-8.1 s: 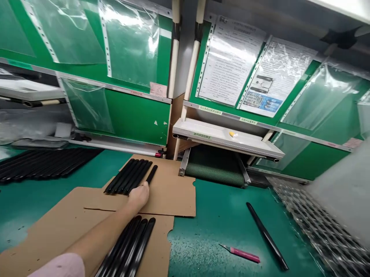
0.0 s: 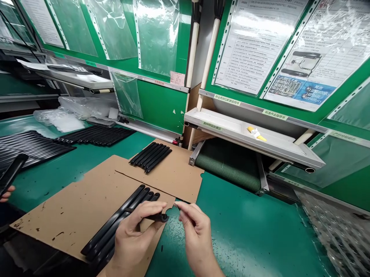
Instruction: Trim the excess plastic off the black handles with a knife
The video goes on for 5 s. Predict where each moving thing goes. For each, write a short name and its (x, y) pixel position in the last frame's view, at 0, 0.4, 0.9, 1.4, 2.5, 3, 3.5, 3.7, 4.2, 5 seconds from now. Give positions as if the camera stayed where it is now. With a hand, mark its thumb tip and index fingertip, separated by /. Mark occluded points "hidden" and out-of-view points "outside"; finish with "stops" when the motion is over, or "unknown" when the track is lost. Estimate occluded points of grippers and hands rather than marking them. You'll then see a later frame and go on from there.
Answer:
black plastic handle: (147, 215) (132, 208) (152, 216) (182, 197) (155, 204) (151, 201) (148, 200) (148, 201) (144, 202) (132, 194)
pink craft knife: (183, 215) (179, 225) (196, 207) (211, 223) (179, 233) (179, 233) (179, 223) (176, 223) (178, 228) (171, 226)
left hand: (159, 219)/(161, 212) (154, 214)/(160, 207) (166, 220)/(170, 211) (168, 216)/(171, 206) (169, 184)/(166, 179) (163, 180)/(159, 178) (151, 179)/(158, 176) (152, 180)/(159, 178) (148, 180)/(153, 177) (128, 174)/(139, 187)
right hand: (180, 213)/(172, 206) (171, 219)/(166, 207) (190, 205)/(186, 200) (198, 208)/(195, 213) (139, 265)/(168, 246) (145, 255)/(171, 245) (143, 254)/(169, 234) (138, 261)/(167, 238) (142, 249)/(170, 237) (163, 229)/(164, 225)

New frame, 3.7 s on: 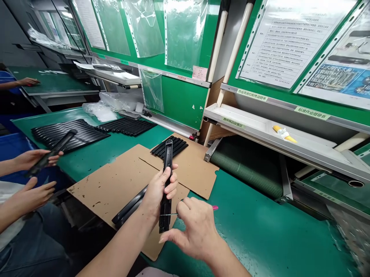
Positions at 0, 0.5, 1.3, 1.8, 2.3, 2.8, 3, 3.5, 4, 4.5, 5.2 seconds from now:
black plastic handle: (166, 186) (163, 187) (154, 178) (157, 189) (156, 188) (150, 183) (154, 187) (161, 189) (175, 198) (163, 189) (160, 191)
pink craft knife: (191, 212) (192, 216) (186, 213) (189, 215) (194, 221) (179, 227) (175, 221) (194, 220) (195, 228) (192, 223) (189, 206)
left hand: (171, 168)/(177, 167) (167, 168)/(172, 165) (151, 160)/(160, 173) (159, 165)/(164, 182) (156, 164)/(162, 181) (149, 162)/(156, 177) (150, 167)/(160, 171) (158, 167)/(169, 163) (180, 178)/(189, 173) (171, 168)/(176, 167) (167, 172)/(165, 174)
right hand: (157, 237)/(182, 223) (161, 227)/(185, 223) (180, 214)/(180, 211) (173, 215)/(174, 215) (173, 217)/(182, 232) (159, 230)/(169, 248) (158, 225)/(162, 226) (178, 217)/(190, 230) (174, 232)/(192, 246) (185, 220)/(178, 220) (179, 201)/(176, 207)

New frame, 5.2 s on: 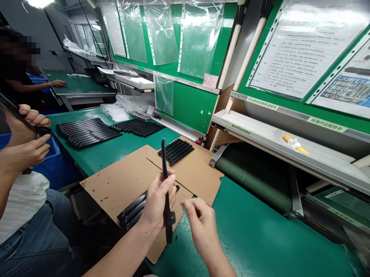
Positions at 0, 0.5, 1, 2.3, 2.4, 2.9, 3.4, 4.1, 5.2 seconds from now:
black plastic handle: (166, 191) (157, 197) (156, 195) (171, 197) (171, 197) (181, 196) (191, 207) (168, 202) (184, 186)
pink craft knife: (194, 209) (209, 195) (216, 191) (194, 220) (192, 221) (204, 183) (224, 181) (213, 212) (196, 225)
left hand: (175, 173)/(173, 175) (173, 186)/(171, 192) (173, 189)/(173, 191) (174, 169)/(180, 181) (175, 169)/(180, 181) (184, 180)/(186, 194) (191, 219)/(194, 213) (179, 204)/(171, 212) (181, 162)/(182, 158)
right hand: (184, 204)/(180, 209) (207, 187)/(199, 184) (211, 190)/(211, 183) (186, 214)/(180, 211) (184, 218)/(180, 213) (199, 181)/(198, 176) (210, 183)/(204, 181) (188, 236)/(209, 226) (178, 224)/(183, 229)

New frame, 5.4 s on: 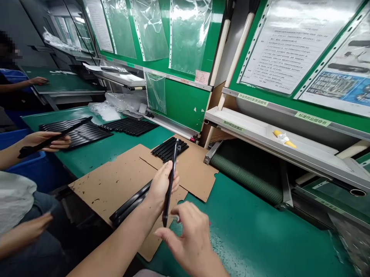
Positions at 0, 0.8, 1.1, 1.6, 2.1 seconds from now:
black plastic handle: (171, 183) (165, 184) (168, 188) (160, 183) (148, 175)
pink craft knife: (180, 219) (189, 219) (194, 196) (213, 172) (199, 215)
left hand: (174, 162)/(179, 163) (163, 160)/(171, 163) (167, 163)/(173, 167) unknown
right hand: (158, 227)/(173, 221) (178, 217)/(176, 213) (183, 193)/(181, 190) (203, 169)/(204, 162) (183, 210)/(179, 214)

